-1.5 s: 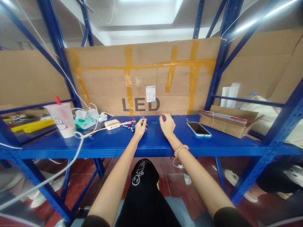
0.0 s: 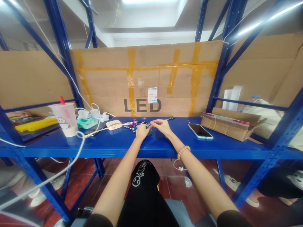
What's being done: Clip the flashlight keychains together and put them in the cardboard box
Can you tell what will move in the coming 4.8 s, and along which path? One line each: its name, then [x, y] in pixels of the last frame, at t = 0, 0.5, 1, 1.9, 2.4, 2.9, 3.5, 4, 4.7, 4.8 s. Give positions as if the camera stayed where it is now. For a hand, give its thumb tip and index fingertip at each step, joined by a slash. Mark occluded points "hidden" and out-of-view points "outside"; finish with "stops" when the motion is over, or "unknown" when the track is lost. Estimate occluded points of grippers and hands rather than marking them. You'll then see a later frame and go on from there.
left hand: [153, 125]/[151, 131] [152, 124]/[151, 131] [151, 124]/[151, 131] [148, 119]/[151, 128] [152, 123]/[151, 123] [153, 124]/[150, 124] [150, 122]/[152, 127] [152, 124]/[152, 128] [152, 127]/[154, 126] [152, 127]/[153, 127]
right hand: [151, 123]/[151, 123] [151, 123]/[152, 123] [151, 124]/[151, 124] [166, 119]/[164, 118] [163, 125]/[161, 126] [159, 121]/[159, 121] [153, 123]/[153, 123] stops

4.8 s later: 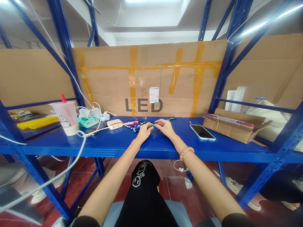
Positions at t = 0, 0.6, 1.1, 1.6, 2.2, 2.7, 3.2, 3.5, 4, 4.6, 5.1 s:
right hand: [154, 125]/[154, 124] [155, 126]/[159, 134] [155, 122]/[158, 130] [154, 123]/[155, 123] [154, 124]/[155, 125] [155, 124]/[156, 124] [155, 123]/[155, 125] [154, 125]/[156, 127] [154, 124]/[158, 129] [154, 125]/[154, 123] [154, 126]/[155, 127]

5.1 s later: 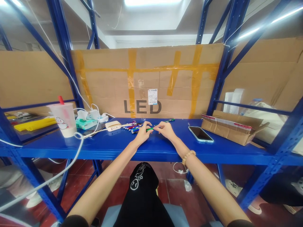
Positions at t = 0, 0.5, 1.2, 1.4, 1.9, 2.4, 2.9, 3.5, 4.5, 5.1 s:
green mini flashlight: [150, 129] [151, 130] [149, 127] [145, 126] [147, 126] [143, 126] [144, 126] [144, 127] [149, 126] [147, 126]
green end cap with keychain clip: hidden hidden hidden [155, 126] [155, 126] [155, 127] [151, 126] [149, 128] [151, 122] [149, 124]
left hand: [153, 129]/[153, 127] [153, 131]/[155, 128] [152, 126]/[154, 125] [149, 123]/[150, 123] [151, 124]/[150, 123] [148, 122]/[146, 124] [148, 126]/[146, 126] [146, 126]/[146, 127] [150, 128]/[151, 128] [147, 130]/[148, 130]
right hand: [153, 127]/[154, 128] [152, 130]/[155, 132] [157, 122]/[155, 126] [159, 125]/[159, 122] [156, 130]/[156, 130] [156, 128]/[156, 128] [150, 130]/[150, 125] [149, 131]/[150, 132] [152, 124]/[149, 122] [150, 125]/[147, 123]

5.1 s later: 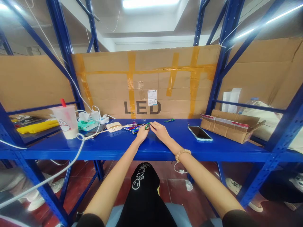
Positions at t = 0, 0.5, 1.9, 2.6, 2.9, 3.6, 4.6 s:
green end cap with keychain clip: [149, 124] [149, 124] [155, 128] hidden hidden hidden [155, 129]
left hand: [147, 131]/[148, 131] [147, 129]/[147, 129] [146, 127]/[148, 129] [148, 125]/[148, 128] [148, 126]/[150, 128] [143, 124]/[143, 123] [149, 125]/[148, 123]
right hand: [150, 126]/[147, 124] [150, 126]/[148, 123] [151, 126]/[149, 124] [152, 128]/[150, 126] [149, 131]/[148, 123] [155, 128]/[150, 128] [149, 128]/[148, 130]

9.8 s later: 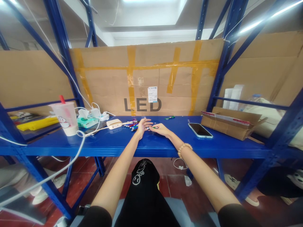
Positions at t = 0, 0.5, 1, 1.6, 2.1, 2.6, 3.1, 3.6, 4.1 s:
left hand: [146, 118]/[152, 120] [146, 118]/[152, 120] [146, 118]/[152, 120] [146, 118]/[152, 121] [146, 123]/[149, 121] [151, 128]/[152, 124] [147, 125]/[150, 123] [147, 125]/[150, 124] [143, 123]/[146, 123]
right hand: [149, 128]/[147, 129] [149, 127]/[147, 128] [150, 125]/[148, 128] [150, 123]/[148, 128] [151, 130]/[147, 126] [153, 129]/[150, 131] [155, 129]/[150, 130] [155, 129]/[150, 130] [160, 125]/[159, 123]

